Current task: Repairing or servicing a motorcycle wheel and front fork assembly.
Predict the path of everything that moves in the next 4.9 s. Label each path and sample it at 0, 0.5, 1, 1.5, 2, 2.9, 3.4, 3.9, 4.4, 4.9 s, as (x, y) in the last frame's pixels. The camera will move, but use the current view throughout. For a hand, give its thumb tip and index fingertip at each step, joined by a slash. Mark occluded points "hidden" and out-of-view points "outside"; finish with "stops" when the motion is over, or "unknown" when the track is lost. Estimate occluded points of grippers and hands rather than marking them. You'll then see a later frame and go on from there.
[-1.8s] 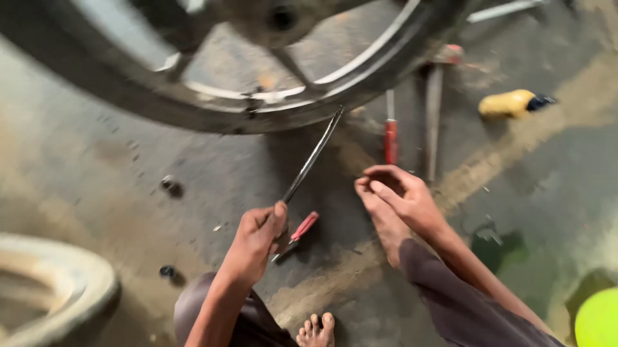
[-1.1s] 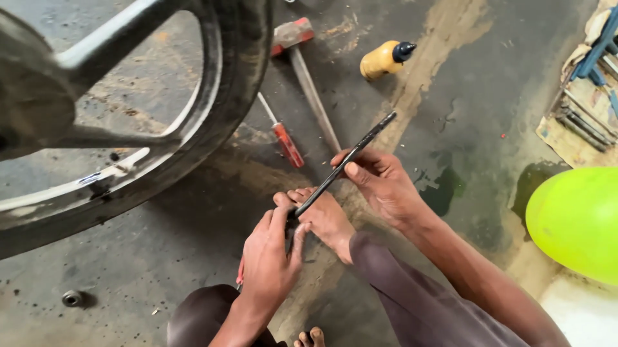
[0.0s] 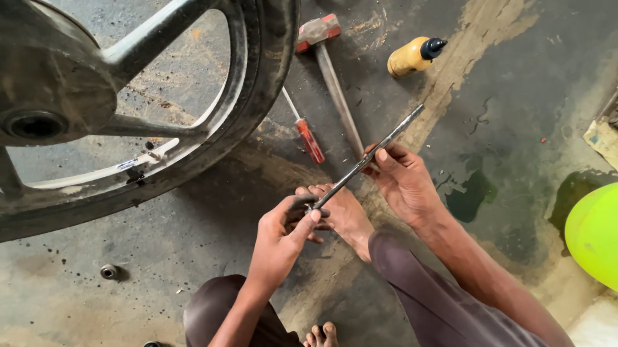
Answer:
long steel axle bolt: (366, 159) (366, 159) (356, 160) (360, 142) (355, 135) (355, 141) (357, 140) (359, 140) (361, 141) (364, 144)
yellow oil bottle with dark nozzle: (413, 56) (413, 56) (413, 56) (413, 56) (422, 62) (397, 109) (403, 106) (401, 108) (402, 109) (406, 120)
left hand: (315, 212)/(319, 200) (320, 209)/(316, 196) (350, 191)/(335, 177) (361, 179)/(343, 168) (352, 164)/(342, 166) (362, 174)/(347, 174) (363, 173)/(349, 173) (366, 176)/(349, 176) (368, 179)/(354, 176) (369, 189)/(361, 168)
right hand: (382, 155)/(375, 150) (384, 153)/(373, 148) (374, 138)/(359, 137) (422, 82)/(460, 59) (416, 75)/(439, 48) (409, 121)/(397, 104) (415, 118)/(402, 103) (414, 118)/(401, 103) (413, 117)/(401, 103) (416, 127)/(403, 113)

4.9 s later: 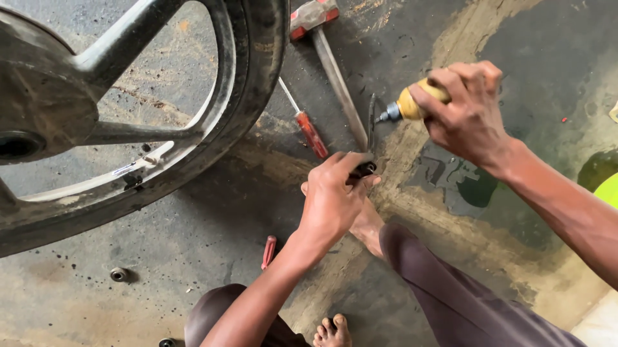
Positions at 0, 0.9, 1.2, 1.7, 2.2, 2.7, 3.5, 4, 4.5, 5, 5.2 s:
long steel axle bolt: (371, 131) (383, 131) (382, 130) (381, 127) (376, 125) (376, 124) (384, 126) (390, 123) (403, 113) (478, 33) outside
yellow oil bottle with dark nozzle: (418, 100) (423, 90) (424, 87) (432, 117) (421, 94) (416, 90) (428, 73) (436, 110) (474, 67) (505, 105) (505, 110)
left hand: (378, 180)/(369, 157) (378, 188)/(375, 157) (373, 187)/(380, 162) (365, 187)/(386, 156) (365, 188)/(383, 159) (368, 186)/(378, 164) (375, 198)/(377, 187) (372, 196)/(378, 181) (376, 178)/(391, 154) (422, 45)/(424, 50) (431, 45)/(435, 51)
right hand: (431, 106)/(415, 91) (432, 101)/(420, 83) (437, 99)/(422, 79) (434, 132)/(424, 115) (435, 106)/(420, 86) (430, 98)/(417, 82) (441, 87)/(429, 66) (439, 116)/(429, 104) (463, 86)/(479, 59) (477, 110)/(518, 95) (476, 114)/(519, 103)

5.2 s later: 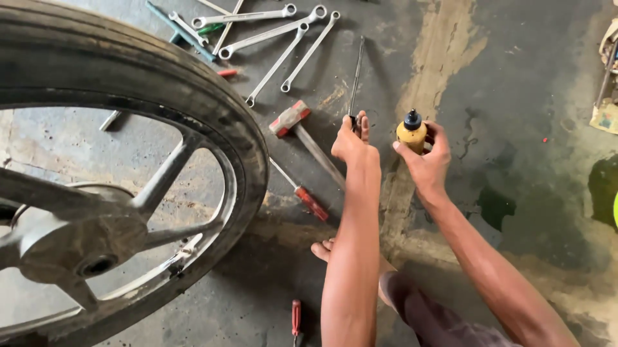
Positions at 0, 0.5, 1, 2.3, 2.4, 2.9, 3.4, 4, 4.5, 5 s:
long steel axle bolt: (356, 79) (382, 81) (382, 81) (414, 33) (412, 34) (396, 31) (396, 31) (396, 31) hidden hidden
yellow oil bottle with dark nozzle: (411, 134) (415, 137) (395, 138) (338, 119) stops
left hand: (347, 116)/(353, 118) (350, 133)/(356, 133) (294, 246)/(305, 243) (265, 236)/(276, 230) (262, 240)/(274, 234) (258, 242)/(269, 236) (257, 242)/(268, 237) (267, 261)/(266, 252) outside outside
right hand: (397, 145)/(423, 124) (401, 146)/(424, 127) (384, 147)/(406, 127) (403, 81)/(419, 71) (403, 83)/(421, 71) (403, 85)/(423, 68) (412, 106)/(425, 95) (308, 221)/(302, 203) (322, 311)/(301, 327) (316, 286)/(290, 301)

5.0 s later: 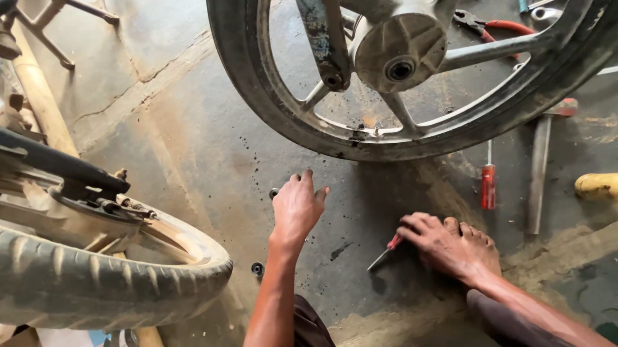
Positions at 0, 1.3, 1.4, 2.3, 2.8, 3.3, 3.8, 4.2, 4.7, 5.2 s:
left hand: (328, 191)/(308, 176) (427, 91)/(397, 62) (423, 91)/(398, 65) (449, 94)/(387, 64) (434, 104)/(404, 71) (415, 87)/(404, 65) (401, 84)/(394, 77) (416, 105)/(410, 110) (401, 85)/(381, 73) (398, 83)/(379, 77)
right hand: (420, 245)/(397, 231) (440, 222)/(442, 198) (440, 223)/(442, 200) (440, 221)/(444, 200) (443, 224)/(446, 203) (442, 227)/(445, 207) (440, 226)/(448, 208) stops

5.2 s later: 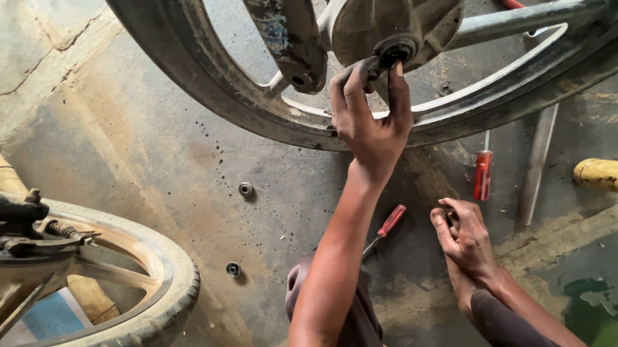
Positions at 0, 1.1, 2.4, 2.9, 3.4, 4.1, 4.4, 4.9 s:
left hand: (397, 67)/(371, 60) (381, 64)/(358, 60) (284, 87)/(303, 70) (256, 111)/(261, 78) (266, 119)/(279, 81) (234, 130)/(268, 95) (239, 136)/(259, 106) (385, 119)/(354, 92)
right hand: (434, 219)/(447, 200) (427, 213)/(441, 193) (428, 211)/(439, 193) (428, 210)/(439, 191) (424, 215)/(430, 197) (415, 199)/(404, 197) (411, 202)/(400, 190) (418, 204)/(409, 191)

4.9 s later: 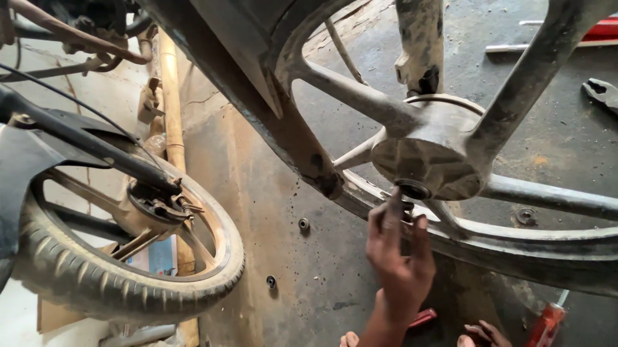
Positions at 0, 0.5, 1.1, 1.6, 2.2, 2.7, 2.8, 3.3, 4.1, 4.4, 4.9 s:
black round wheel spacer: (271, 281) (271, 281) (271, 281) (271, 281) (271, 281) (271, 281) (271, 281) (271, 281) (280, 224) (360, 144) (449, 123)
silver metal wheel spacer: (303, 225) (303, 225) (303, 225) (303, 225) (303, 225) (303, 225) (303, 225) (319, 189) (326, 200) stops
left hand: (422, 217)/(399, 188) (449, 217)/(437, 189) (451, 210)/(434, 185) (458, 210)/(447, 181) (439, 187)/(439, 164) (294, 195)/(276, 193) (307, 187)/(288, 178) (331, 186)/(307, 174) (288, 226)/(275, 224) (386, 170)/(370, 165) (473, 148)/(456, 136)
right hand: (486, 337)/(478, 316) (474, 340)/(481, 328) (472, 345)/(487, 331) outside/(497, 337) (454, 316)/(474, 308) (471, 311)/(495, 303) (471, 310)/(493, 302) (477, 310)/(501, 302) (466, 313)/(482, 300) (464, 305)/(481, 292) (474, 311)/(490, 296)

